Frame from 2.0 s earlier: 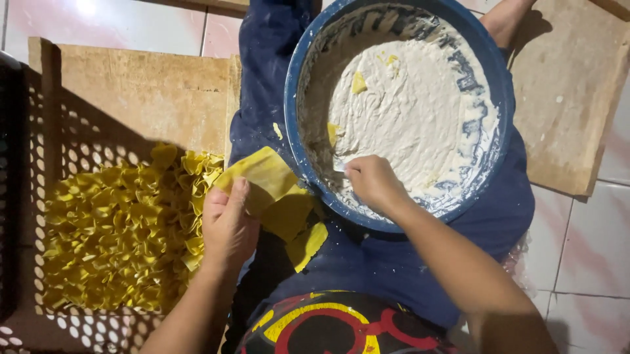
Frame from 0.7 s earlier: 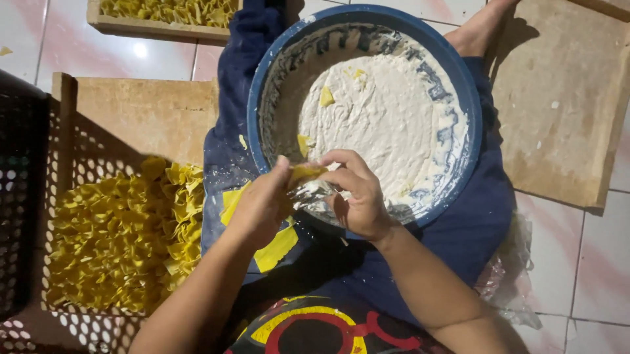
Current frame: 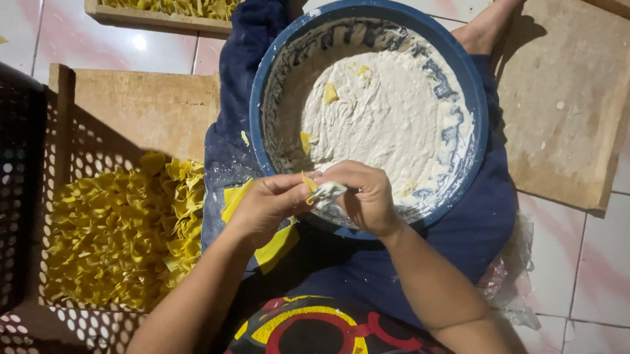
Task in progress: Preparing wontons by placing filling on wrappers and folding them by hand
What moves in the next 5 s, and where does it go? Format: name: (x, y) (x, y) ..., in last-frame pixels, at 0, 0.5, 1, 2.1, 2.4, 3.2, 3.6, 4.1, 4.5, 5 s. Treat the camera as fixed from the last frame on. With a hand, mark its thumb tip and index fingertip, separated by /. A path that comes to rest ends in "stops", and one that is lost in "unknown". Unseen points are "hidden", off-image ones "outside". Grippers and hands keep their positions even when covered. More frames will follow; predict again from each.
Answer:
metal fork: (333, 192) (350, 161) (337, 179) (329, 171) (332, 170) (338, 192) (323, 184) (296, 185) (291, 213) (297, 211)
yellow wonton wrapper: (310, 187) (313, 182) (320, 185) (138, 164) hidden hidden hidden hidden hidden hidden
yellow wonton wrapper: (236, 202) (236, 202) (236, 202) (236, 202) (236, 202) (234, 206) (227, 198) (250, 195) (261, 201) (275, 207)
left hand: (307, 188)/(312, 179) (306, 184)/(308, 170) (319, 196)/(321, 176) (144, 162)/(144, 163) (170, 183)/(166, 173) (229, 226)/(232, 227) (200, 186)/(222, 185) (221, 185)/(246, 180) (243, 178)/(278, 185) (276, 186)/(304, 202)
right hand: (315, 185)/(315, 184) (333, 168)/(328, 172) (322, 181)/(327, 181) (331, 178)/(325, 173) (338, 178)/(338, 170) (355, 197)/(352, 202) (336, 196)/(329, 187) (316, 193)/(307, 184) (282, 206)/(283, 199) (281, 212)/(285, 201)

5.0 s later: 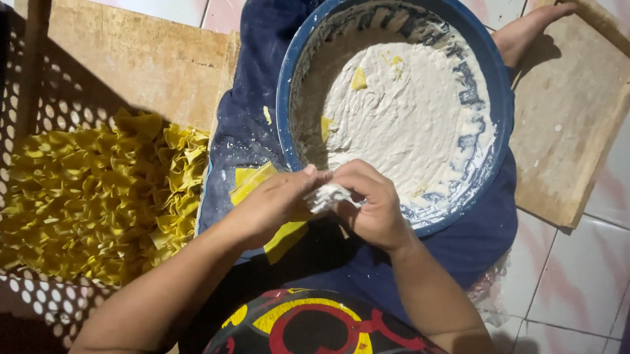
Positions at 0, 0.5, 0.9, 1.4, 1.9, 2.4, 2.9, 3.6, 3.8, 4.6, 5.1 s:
metal fork: (335, 197) (348, 207) (354, 188) (352, 189) (338, 186) (353, 166) (357, 162) (366, 169) (359, 177) (346, 180) (337, 171)
yellow wonton wrapper: (313, 189) (323, 198) (323, 190) (332, 189) (324, 188) (95, 117) (107, 118) hidden hidden hidden hidden
yellow wonton wrapper: (254, 185) (254, 185) (254, 185) (254, 185) (254, 185) (254, 185) (254, 185) (275, 184) (279, 187) (268, 177) (282, 169)
left hand: (310, 167)/(329, 186) (317, 196)/(334, 184) (321, 194)/(327, 177) (333, 192)/(334, 176) (322, 199)/(327, 179) (125, 120)/(126, 126) (130, 119)/(123, 119) (277, 219)/(278, 216) (264, 204)/(266, 204) (245, 170)/(254, 180) (262, 149)/(285, 146)
right hand: (319, 195)/(322, 184) (326, 198)/(329, 190) (338, 185)/(340, 180) (330, 194)/(339, 183) (342, 191)/(334, 183) (352, 169)/(348, 164) (354, 165)/(349, 160) (379, 177)/(377, 181) (371, 178)/(366, 182) (357, 185)/(352, 194) (351, 183)/(345, 171)

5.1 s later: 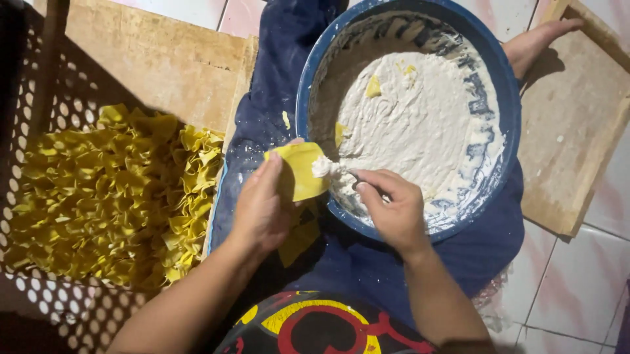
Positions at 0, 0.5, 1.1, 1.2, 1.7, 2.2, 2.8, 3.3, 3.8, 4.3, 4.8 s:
metal fork: (346, 173) (335, 160) (357, 198) (362, 192) (372, 189) (389, 175) (377, 177) (364, 174) (363, 166) (361, 168) (351, 160)
yellow wonton wrapper: (298, 170) (301, 152) (368, 182) (363, 188) (370, 191) (373, 182) (385, 176) (347, 177) (95, 125) (64, 106) hidden
left hand: (274, 150)/(295, 148) (250, 136)/(278, 136) (330, 167)/(344, 194) (333, 168)/(346, 192) (342, 184)/(349, 169) (338, 180)/(342, 169) (356, 185)/(360, 173) (328, 191)/(331, 161) (126, 118)/(125, 120) (90, 108)/(79, 109) (248, 197)/(250, 195)
right hand: (360, 185)/(355, 173) (364, 179)/(360, 169) (345, 193)/(349, 184) (343, 193)/(347, 177) (354, 188)/(356, 186) (370, 180)/(370, 177) (352, 183)/(362, 176) (360, 177)/(359, 177) (363, 171)/(360, 171) (359, 172)/(358, 171) (362, 171)/(357, 161)

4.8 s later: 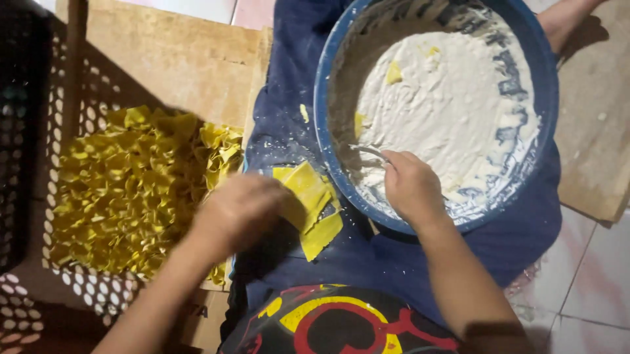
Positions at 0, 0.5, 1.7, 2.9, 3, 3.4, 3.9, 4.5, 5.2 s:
metal fork: (375, 153) (371, 150) (373, 174) (361, 148) (362, 148) (361, 165) (381, 155) (390, 158) (389, 171)
yellow wonton wrapper: (306, 195) (306, 195) (313, 190) (301, 174) (301, 163) (324, 161) (306, 140) (323, 144) (328, 165)
left hand: (273, 194)/(276, 192) (308, 226)/(306, 219) (288, 193)/(291, 192) (292, 180)/(277, 164) (292, 167)/(276, 153) (293, 155)/(303, 162) (260, 128)/(285, 121) (273, 129)/(299, 132) (293, 137)/(304, 166)
right hand: (388, 164)/(382, 154) (387, 163)/(373, 156) (385, 183)/(377, 191) (369, 158)/(363, 157) (372, 160)/(365, 152) (369, 174)/(366, 162) (389, 164)/(385, 159) (407, 164)/(396, 163) (407, 178)/(396, 172)

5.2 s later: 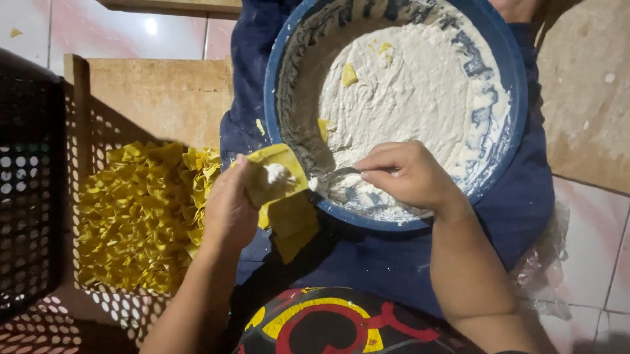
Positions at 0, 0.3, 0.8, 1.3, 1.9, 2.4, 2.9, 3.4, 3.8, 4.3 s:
metal fork: (346, 172) (318, 170) (330, 194) (330, 196) (343, 189) (362, 149) (346, 169) (321, 188) (329, 173) (327, 170)
yellow wonton wrapper: (274, 174) (292, 180) (302, 180) (320, 170) (319, 185) (323, 172) (334, 175) (323, 178) (178, 170) (81, 153)
left hand: (243, 152)/(258, 177) (256, 156)/(277, 169) (269, 156)/(309, 152) (302, 160)/(328, 162) (313, 187)/(318, 171) (313, 178)/(316, 160) (331, 183)/(328, 169) (321, 201)/(321, 166) (189, 172)/(182, 161) (84, 152)/(84, 150)
right hand: (367, 177)/(353, 172) (337, 171)/(330, 166) (329, 193)/(318, 180) (327, 189)/(323, 183) (326, 182)/(325, 177) (346, 164)/(343, 152) (329, 185)/(339, 166) (331, 184)/(323, 181) (327, 173)/(328, 172) (332, 170)/(324, 170)

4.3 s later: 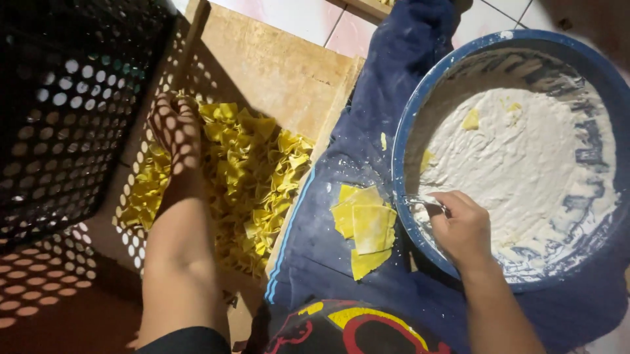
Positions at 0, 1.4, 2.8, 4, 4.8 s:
metal fork: (429, 202) (454, 210) (488, 216) (477, 223) (453, 228)
yellow wonton wrapper: (371, 227) (387, 217) (368, 193) (386, 178) (398, 187)
left hand: (180, 100)/(178, 97) (384, 248)/(385, 241) (344, 167)/(356, 175) (379, 210)/(380, 179) (371, 198)/(389, 202)
right hand: (434, 203)/(427, 200) (467, 223)/(465, 234) (494, 237)/(486, 228) (483, 239)/(474, 231) (464, 246)/(459, 233)

